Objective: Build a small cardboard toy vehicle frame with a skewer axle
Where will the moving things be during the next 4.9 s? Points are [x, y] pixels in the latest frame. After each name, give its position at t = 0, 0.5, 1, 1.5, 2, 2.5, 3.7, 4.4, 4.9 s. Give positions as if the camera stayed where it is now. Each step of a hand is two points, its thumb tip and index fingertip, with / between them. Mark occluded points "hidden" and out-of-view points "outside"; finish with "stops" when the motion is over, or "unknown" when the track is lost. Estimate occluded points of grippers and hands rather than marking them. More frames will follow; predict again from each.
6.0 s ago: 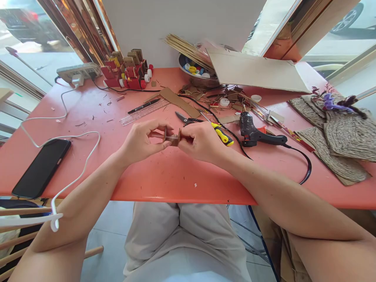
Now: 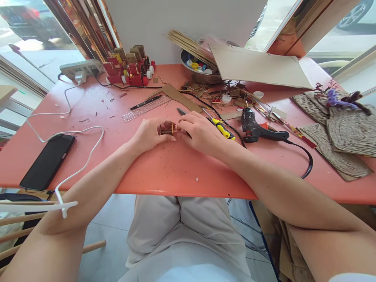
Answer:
small cardboard frame with yellow side and axle: [167, 130] [167, 132] [165, 132] [166, 133] [165, 132] [165, 132] [162, 115] [157, 105] [160, 108]
black-handled scissors: [183, 113] [183, 113] [183, 113] [183, 113] [183, 113] [183, 113] [193, 121] [183, 121] [180, 123]
left hand: [176, 137]/[175, 128] [162, 137]/[165, 124] [161, 136]/[161, 130] [160, 136]/[160, 131] [160, 136]/[159, 133] [160, 137]/[160, 132] [163, 122]/[157, 111] [162, 115]/[153, 114] [168, 119]/[155, 120]
right hand: [175, 131]/[174, 134] [169, 137]/[165, 127] [169, 135]/[166, 131] [170, 135]/[167, 130] [170, 135]/[168, 130] [170, 134]/[167, 130] [193, 133]/[201, 130] [177, 136]/[183, 133] [175, 137]/[183, 135]

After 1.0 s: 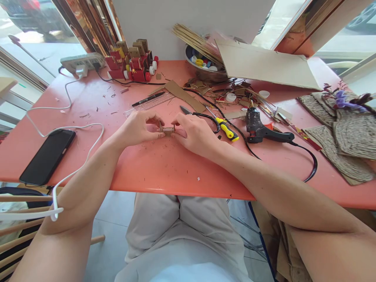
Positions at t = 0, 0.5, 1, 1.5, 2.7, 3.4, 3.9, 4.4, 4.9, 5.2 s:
small cardboard frame with yellow side and axle: [167, 130] [168, 130] [167, 129] [168, 130] [165, 112] [161, 101] [164, 105] [172, 125] [177, 132] [176, 123]
black-handled scissors: [193, 116] [193, 116] [193, 116] [193, 116] [196, 119] [186, 118] [183, 121] [203, 106] [198, 117] [205, 112]
left hand: [163, 134]/[163, 128] [162, 134]/[162, 129] [162, 134]/[161, 130] [163, 135]/[162, 130] [166, 120]/[160, 108] [166, 112]/[156, 111] [171, 117]/[158, 117] [171, 124]/[167, 108] [180, 139]/[175, 121] [179, 130]/[170, 115]
right hand: [171, 133]/[168, 129] [172, 133]/[169, 128] [172, 133]/[170, 127] [172, 132]/[169, 128] [196, 131]/[205, 129] [180, 134]/[186, 131] [177, 135]/[186, 133] [178, 117]/[196, 116] [169, 131]/[188, 124] [173, 125]/[193, 120]

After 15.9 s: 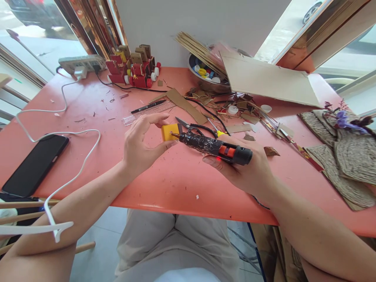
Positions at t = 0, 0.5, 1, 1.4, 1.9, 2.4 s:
left hand: [179, 140]/[168, 118] [178, 139]/[168, 116] [178, 139]/[169, 117] [179, 141]/[173, 120] [175, 138]/[167, 116] [174, 133]/[162, 112]
right hand: [198, 156]/[213, 158] [201, 154]/[213, 156] [197, 160]/[210, 158] [198, 159]/[210, 157] [197, 159]/[208, 158] [205, 151]/[207, 152]

